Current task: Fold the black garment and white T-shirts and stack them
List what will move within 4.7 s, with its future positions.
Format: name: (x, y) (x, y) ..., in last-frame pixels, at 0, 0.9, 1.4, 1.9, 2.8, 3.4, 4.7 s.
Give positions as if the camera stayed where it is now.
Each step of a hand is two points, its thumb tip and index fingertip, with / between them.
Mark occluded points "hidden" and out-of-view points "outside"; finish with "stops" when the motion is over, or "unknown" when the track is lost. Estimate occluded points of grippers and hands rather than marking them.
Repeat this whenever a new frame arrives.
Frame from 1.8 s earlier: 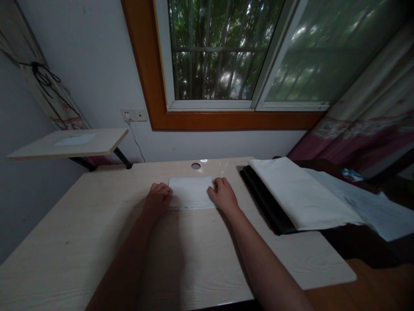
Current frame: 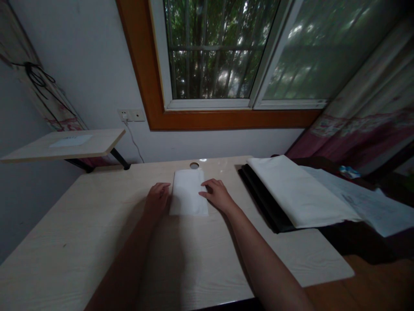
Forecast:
small folded white cloth: (189, 192) (193, 205) (193, 207) (195, 209) (195, 215) (190, 227) (190, 222)
left hand: (168, 187)/(172, 187) (171, 191)/(174, 188) (170, 191)/(171, 186) (171, 191)/(172, 191) (169, 196)/(168, 203) (175, 196)/(177, 195) (170, 195)/(170, 196)
right hand: (201, 193)/(202, 186) (207, 192)/(201, 186) (201, 194)/(200, 187) (204, 191)/(204, 193) (204, 191)/(203, 194) (193, 207)/(194, 202) (198, 200)/(202, 202)

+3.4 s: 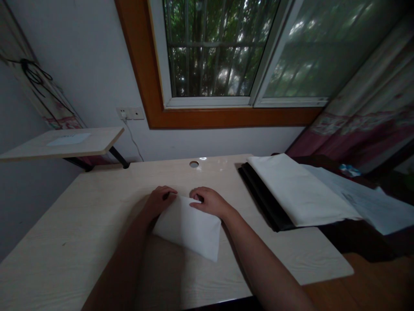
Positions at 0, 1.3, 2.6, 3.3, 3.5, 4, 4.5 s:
small folded white cloth: (190, 225) (189, 221) (190, 219) (189, 219) (190, 216) (197, 204) (192, 205)
left hand: (174, 195)/(176, 193) (170, 193)/(170, 195) (169, 191)/(169, 194) (166, 190)/(168, 190) (165, 189)/(167, 189) (163, 186)/(164, 185) (170, 189)/(169, 183)
right hand: (192, 205)/(193, 201) (198, 198)/(201, 200) (203, 193)/(203, 193) (191, 200)/(191, 196) (193, 198)/(195, 195) (207, 188)/(210, 188) (202, 194)/(206, 194)

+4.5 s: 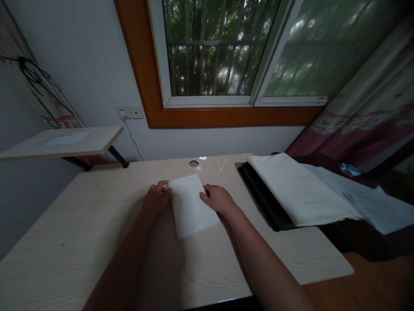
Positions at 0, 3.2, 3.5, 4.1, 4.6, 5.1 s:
small folded white cloth: (191, 205) (301, 177) (302, 176) (294, 178) (289, 181) (286, 180)
left hand: (170, 189)/(169, 183) (164, 187)/(164, 175) (165, 186)/(166, 176) (164, 185)/(166, 177) (165, 185)/(169, 179) (166, 185)/(169, 179)
right hand: (202, 194)/(206, 194) (295, 168)/(287, 166) (299, 167)/(292, 164) (315, 179)/(308, 163) (270, 169)/(263, 163) (270, 166)/(265, 158)

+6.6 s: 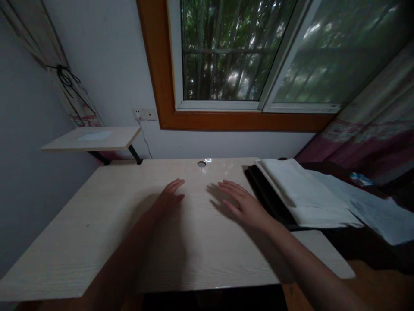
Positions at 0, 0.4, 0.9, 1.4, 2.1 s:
left hand: (184, 195)/(185, 183) (186, 213)/(186, 189) (187, 218)/(187, 196) stops
right hand: (225, 202)/(218, 187) (197, 214)/(192, 193) (193, 219)/(189, 196) stops

